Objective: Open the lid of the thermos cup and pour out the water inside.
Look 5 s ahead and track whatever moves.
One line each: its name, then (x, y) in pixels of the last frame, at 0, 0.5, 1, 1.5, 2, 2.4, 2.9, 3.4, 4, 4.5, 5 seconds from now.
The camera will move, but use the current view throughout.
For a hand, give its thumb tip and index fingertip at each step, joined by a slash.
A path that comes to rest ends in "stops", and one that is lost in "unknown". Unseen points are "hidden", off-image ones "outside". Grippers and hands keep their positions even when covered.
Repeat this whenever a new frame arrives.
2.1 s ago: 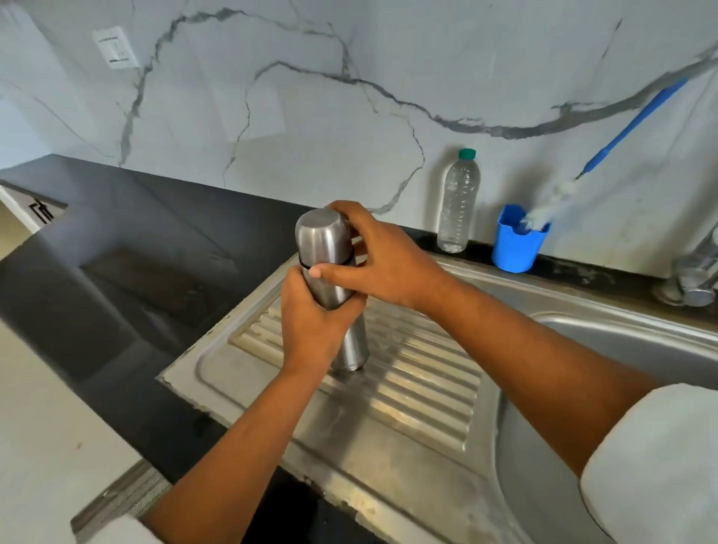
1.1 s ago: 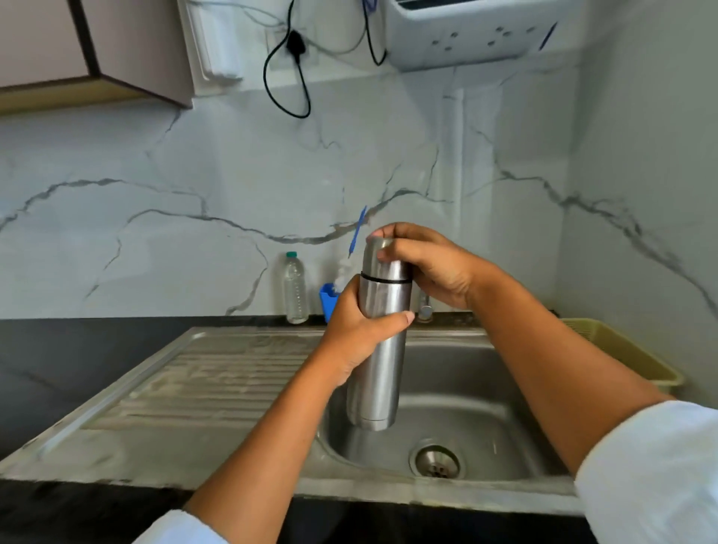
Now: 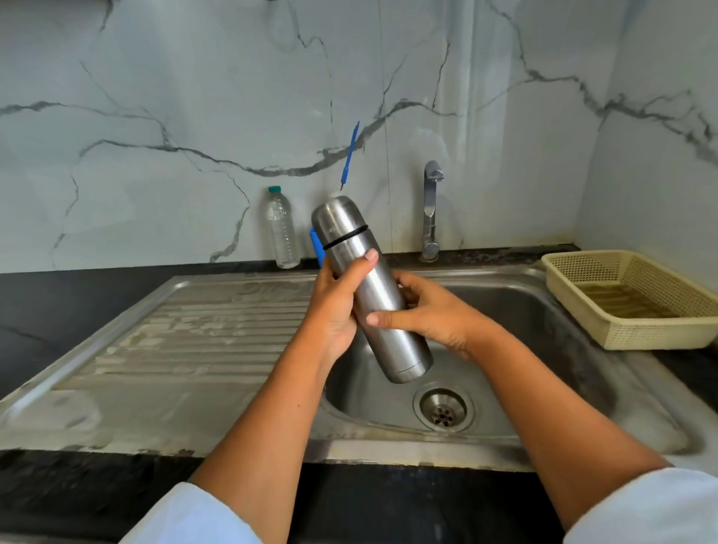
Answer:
stainless steel thermos body: (379, 308) (401, 322) (400, 323) (403, 319) (394, 325) (387, 335) (392, 333) (399, 336) (407, 324) (400, 319) (405, 327)
steel cup-shaped thermos lid: (338, 220) (353, 251) (354, 254) (330, 260) (294, 278) (257, 335) (262, 341) stops
black thermos stopper: hidden hidden hidden (353, 262) (359, 252) (342, 269) (353, 261) (359, 255) (384, 243) (353, 260) (362, 261)
left hand: (381, 258)/(367, 246) (368, 250)/(359, 244) (366, 253)/(350, 254) (334, 240)/(335, 244) (305, 264)/(295, 262) (275, 330)/(246, 320) (311, 292)/(271, 273) (388, 258)/(376, 250) (383, 253)/(385, 244) (380, 253)/(347, 259) (380, 264)/(359, 260)
right hand: (370, 322)/(372, 286) (385, 337)/(387, 284) (383, 341)/(387, 284) (389, 342)/(395, 283) (375, 341)/(389, 291) (369, 356)/(376, 298) (371, 351)/(381, 294) (376, 348)/(377, 290) (385, 334)/(395, 281) (381, 343)/(390, 290) (383, 345)/(390, 290)

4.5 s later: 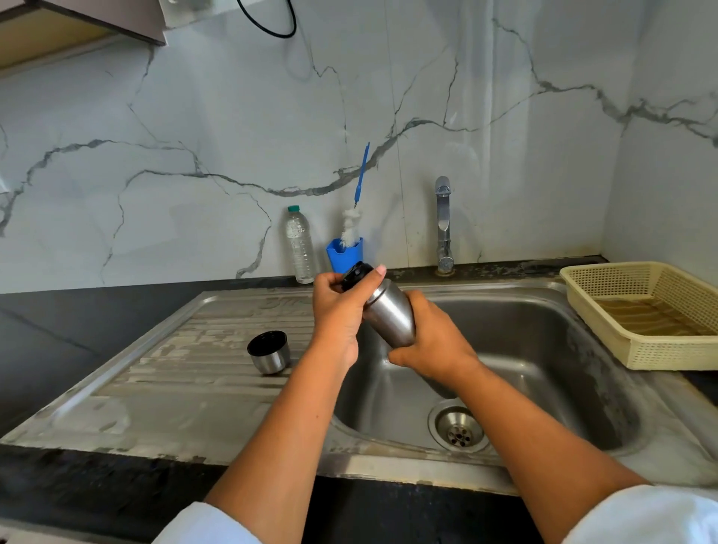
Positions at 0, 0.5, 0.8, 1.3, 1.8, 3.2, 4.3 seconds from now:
stainless steel thermos body: (407, 334) (412, 342) (413, 341) (412, 343) (413, 344) (403, 355) (423, 326)
black thermos stopper: (357, 276) (364, 277) (363, 277) (354, 285) (363, 276) (267, 379) (264, 387)
left hand: (385, 269)/(354, 275) (384, 280)/(366, 275) (389, 275)/(380, 272) (386, 273)/(371, 273) (375, 276)/(364, 273) (285, 382)/(254, 373) (429, 363)/(400, 311)
right hand: (388, 358)/(398, 305) (390, 359)/(398, 305) (390, 359)/(398, 304) (390, 363)/(396, 308) (389, 361)/(400, 307) (385, 378)/(389, 315) (396, 327)/(421, 292)

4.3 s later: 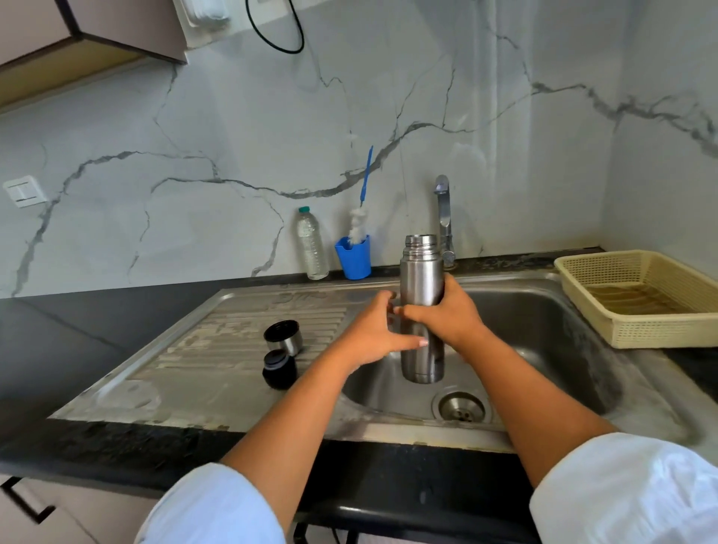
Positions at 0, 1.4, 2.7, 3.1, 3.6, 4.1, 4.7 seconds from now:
stainless steel thermos body: (422, 312) (396, 310) (387, 310) (386, 308) (384, 305) stops
left hand: (427, 344)/(401, 299) (402, 340)/(396, 287) (391, 335)/(392, 285) (388, 331)/(391, 283) (382, 329)/(393, 283) (375, 318)/(397, 282) (375, 310)/(399, 280)
right hand: (397, 312)/(421, 281) (503, 283)/(506, 297) (500, 303)/(507, 290) stops

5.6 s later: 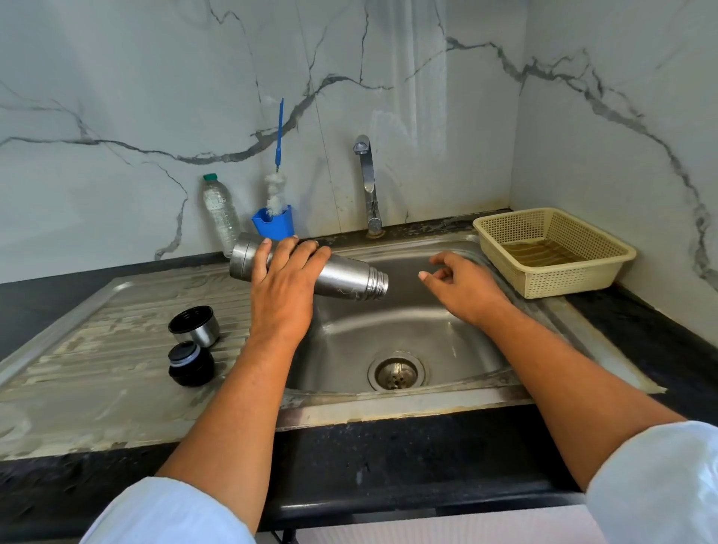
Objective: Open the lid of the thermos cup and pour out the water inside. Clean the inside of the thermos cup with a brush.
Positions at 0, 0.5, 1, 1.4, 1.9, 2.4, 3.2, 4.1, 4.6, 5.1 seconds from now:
stainless steel thermos body: (307, 271) (301, 268) (245, 241) (239, 244) (246, 249) (250, 250) (252, 252) (289, 256) (320, 248) (328, 253)
blue-handled bottle brush: (277, 167) (277, 167) (277, 167) (277, 167) (264, 161) (263, 158) (251, 132) (319, 124) (367, 47) (391, 58)
left hand: (299, 285)/(320, 246) (304, 292)/(298, 240) (281, 242)/(243, 239) (268, 240)/(235, 243) (275, 246)/(243, 249) (279, 248)/(247, 250) (278, 249)/(248, 253) (313, 272)/(280, 249) (338, 272)/(307, 246) (345, 279)/(318, 245)
right hand: (421, 271)/(431, 257) (419, 271)/(429, 254) (328, 187)/(339, 188) (281, 139)/(295, 148) (260, 129)/(267, 129) (254, 126)/(262, 125) (245, 92)/(251, 94) (316, 84)/(334, 91) outside outside

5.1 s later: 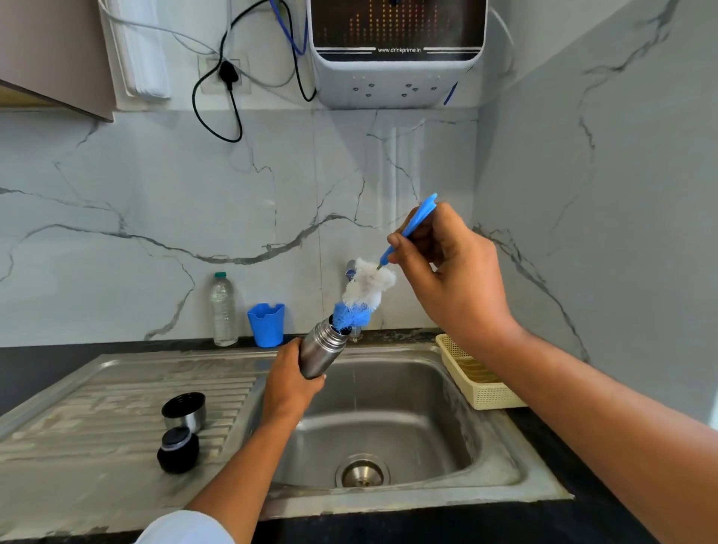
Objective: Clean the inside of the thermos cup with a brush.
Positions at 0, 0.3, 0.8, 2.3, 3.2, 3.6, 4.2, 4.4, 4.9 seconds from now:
stainless steel thermos body: (315, 354) (318, 351) (310, 344) (310, 356) (311, 345) (312, 351) (319, 346) (310, 350) (305, 312)
blue-handled bottle brush: (380, 265) (379, 266) (396, 261) (393, 262) (378, 287) (381, 301) (365, 331) (356, 338) (365, 350)
left hand: (327, 379)/(308, 347) (327, 376)/(311, 347) (326, 371)/(304, 341) (322, 384)/(303, 347) (323, 372)/(303, 336) (322, 380)/(306, 344) (325, 374)/(317, 327) (312, 380)/(308, 335) (299, 332)/(321, 298)
right hand: (398, 236)/(411, 241) (400, 239)/(405, 238) (436, 232)/(424, 228) (420, 226)/(415, 227) (401, 260)/(397, 264) (404, 281)/(401, 284) (383, 324)/(382, 322) (404, 314)/(396, 315) (385, 366)/(383, 371)

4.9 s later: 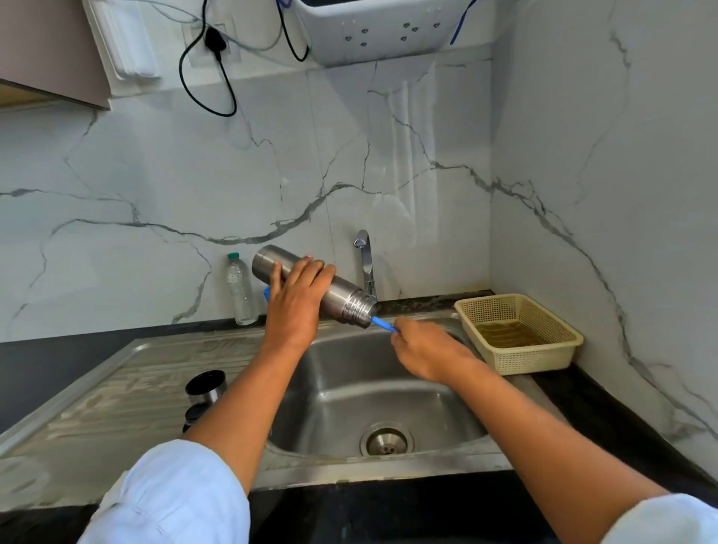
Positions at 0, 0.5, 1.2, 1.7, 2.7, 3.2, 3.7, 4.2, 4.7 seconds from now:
stainless steel thermos body: (312, 286) (308, 278) (295, 310) (295, 305) (285, 320) (273, 321) (264, 315) (283, 317) (272, 315)
blue-handled bottle brush: (376, 321) (366, 323) (356, 356) (352, 349) (346, 324) (340, 350) (340, 348) (340, 337) (332, 354)
left hand: (308, 306)/(328, 271) (302, 309)/(281, 270) (319, 311)/(307, 307) (302, 306)/(302, 306) (291, 300)/(311, 309) (293, 308)/(288, 313) (282, 304)/(279, 307) (294, 306)/(300, 308) (284, 302)/(292, 303)
right hand: (396, 336)/(396, 340) (376, 321)/(371, 345) (366, 362)/(373, 365) (362, 351)/(358, 372) (365, 326)/(362, 319) (342, 349)/(358, 370) (345, 347)/(366, 368) (343, 341)/(352, 345) (336, 362)/(335, 371)

